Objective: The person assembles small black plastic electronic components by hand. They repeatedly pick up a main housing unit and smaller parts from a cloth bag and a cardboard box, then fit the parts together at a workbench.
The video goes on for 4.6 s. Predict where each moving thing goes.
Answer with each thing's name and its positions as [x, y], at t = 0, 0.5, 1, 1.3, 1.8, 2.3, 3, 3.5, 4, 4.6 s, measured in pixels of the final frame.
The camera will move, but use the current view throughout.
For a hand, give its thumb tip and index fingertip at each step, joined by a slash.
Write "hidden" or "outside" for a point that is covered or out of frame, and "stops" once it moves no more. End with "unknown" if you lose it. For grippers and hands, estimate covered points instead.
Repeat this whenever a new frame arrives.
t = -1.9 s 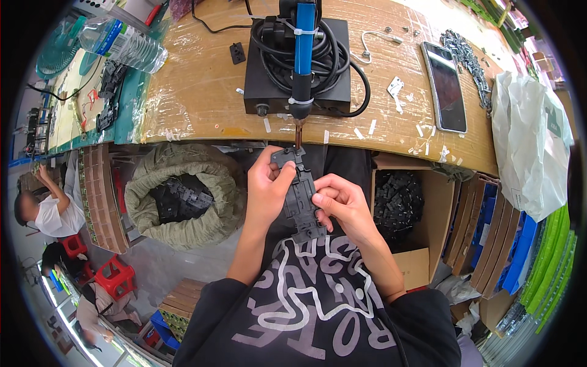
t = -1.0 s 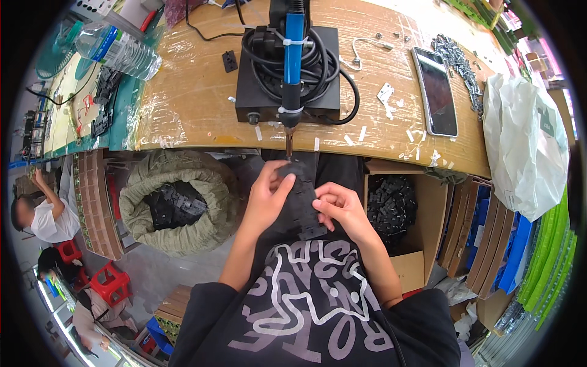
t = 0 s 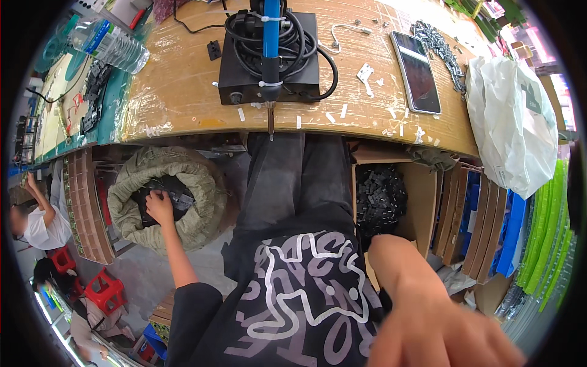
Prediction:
black plastic housing: hidden hidden hidden hidden hidden hidden [161, 194] [256, 210] [281, 239] [289, 242]
small metal clip: hidden hidden hidden hidden hidden hidden hidden [351, 173] [308, 207] [307, 212]
left hand: [164, 193]/[158, 194] [166, 195]/[162, 195] [166, 197]/[156, 196] [177, 209]/[157, 200] [175, 211]/[160, 199] [181, 218]/[170, 205] [148, 203]/[140, 200] [244, 192]/[263, 177] [289, 205]/[313, 212] [296, 212]/[313, 220]

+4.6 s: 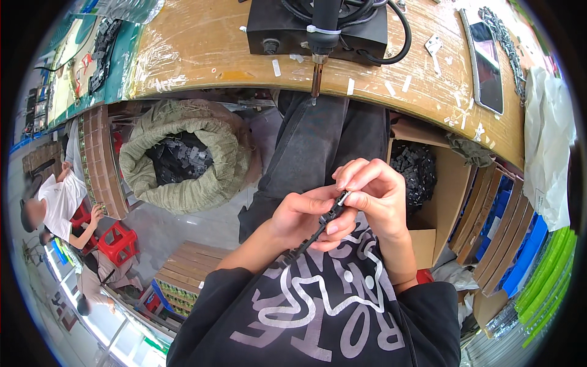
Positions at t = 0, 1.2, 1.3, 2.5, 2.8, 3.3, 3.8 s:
black plastic housing: [316, 231] [307, 162] [307, 163] [307, 160] stops
left hand: [330, 198]/[347, 206] [302, 118]/[302, 113] [303, 118]/[303, 114] [300, 114]/[303, 110] stops
right hand: [347, 196]/[351, 187] [322, 187]/[323, 162] [322, 188]/[324, 162] [321, 184]/[324, 160] [319, 178]/[322, 155] stops

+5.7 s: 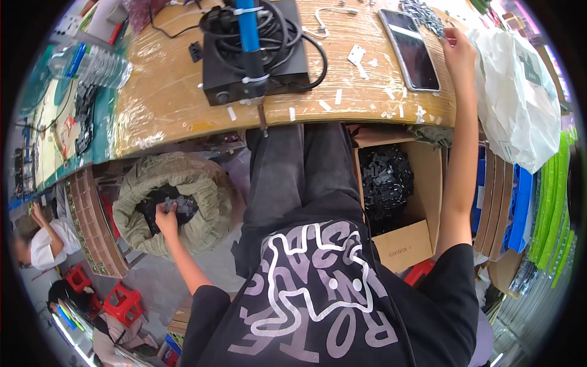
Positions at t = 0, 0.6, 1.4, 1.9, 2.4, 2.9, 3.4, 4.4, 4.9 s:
black plastic housing: hidden [143, 228] [226, 225] [290, 237] [294, 239] [293, 239] [277, 231] [279, 186] [278, 185]
small metal clip: hidden hidden hidden [331, 190] [324, 211] [317, 208] hidden hidden hidden
left hand: [175, 203]/[167, 204] [143, 222]/[138, 224] [209, 203]/[232, 174] [300, 223]/[333, 202] [313, 231]/[337, 206] [311, 231]/[329, 206] [285, 205]/[306, 202] [272, 159]/[269, 148] [271, 157]/[267, 148]
right hand: [448, 38]/[447, 33] [456, 45]/[447, 36] [446, 55]/[449, 47] [330, 198]/[335, 185] [325, 217]/[336, 202] [318, 211]/[322, 197] [307, 202]/[306, 195] [298, 200]/[294, 183] [298, 199]/[294, 181]

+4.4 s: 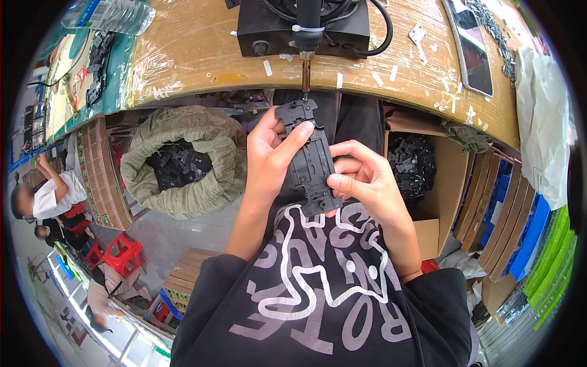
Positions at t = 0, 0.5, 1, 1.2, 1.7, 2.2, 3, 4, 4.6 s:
left hand: [307, 126]/[305, 113] [307, 124]/[303, 113] [307, 121]/[303, 109] [307, 120]/[303, 108] [305, 119]/[303, 107] [305, 118]/[301, 107] [303, 117]/[301, 105] [308, 128]/[294, 110] [197, 163]/[180, 157]
right hand: [330, 179]/[328, 157] [330, 177]/[327, 155] [328, 172]/[326, 151] [329, 171]/[326, 150] [329, 171]/[327, 151] [329, 169]/[328, 147] [327, 168]/[324, 146] [338, 168]/[335, 150] [418, 182]/[416, 182]

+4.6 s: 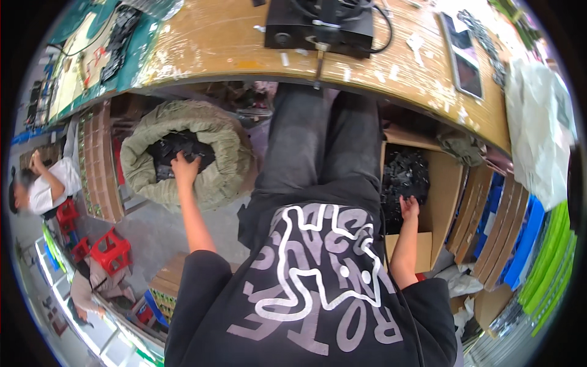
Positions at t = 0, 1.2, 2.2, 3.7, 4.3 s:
black plastic housing: hidden [196, 156] [172, 157] [325, 178] [322, 182]
left hand: [197, 159]/[180, 151] [208, 158]/[194, 159] [166, 160]/[160, 160] [341, 183]/[335, 171] [339, 187]/[332, 175]
right hand: [412, 195]/[410, 195] [489, 64]/[488, 64] [508, 67]/[509, 62] [350, 170]/[355, 163] [347, 172]/[354, 166]

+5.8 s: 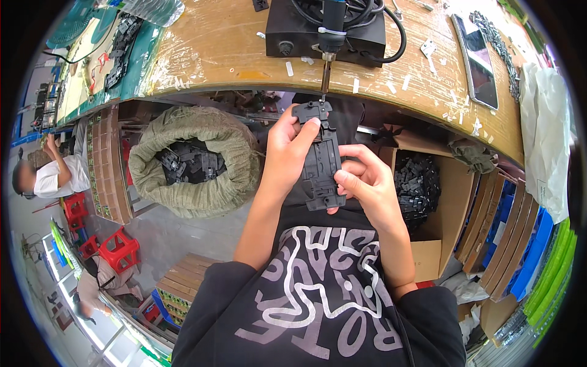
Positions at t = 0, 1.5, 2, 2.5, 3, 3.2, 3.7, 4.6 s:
left hand: [315, 120]/[321, 113] [315, 118]/[317, 109] [316, 113]/[318, 105] [317, 115]/[317, 109] [318, 115]/[318, 109] [317, 116]/[318, 108] [316, 112]/[317, 105] [210, 158]/[193, 153]
right hand: [338, 174]/[334, 154] [338, 169]/[334, 151] [340, 165]/[334, 147] [342, 166]/[336, 148] [342, 167]/[336, 147] [342, 169]/[336, 148] [342, 163]/[337, 146] [448, 192]/[450, 194]

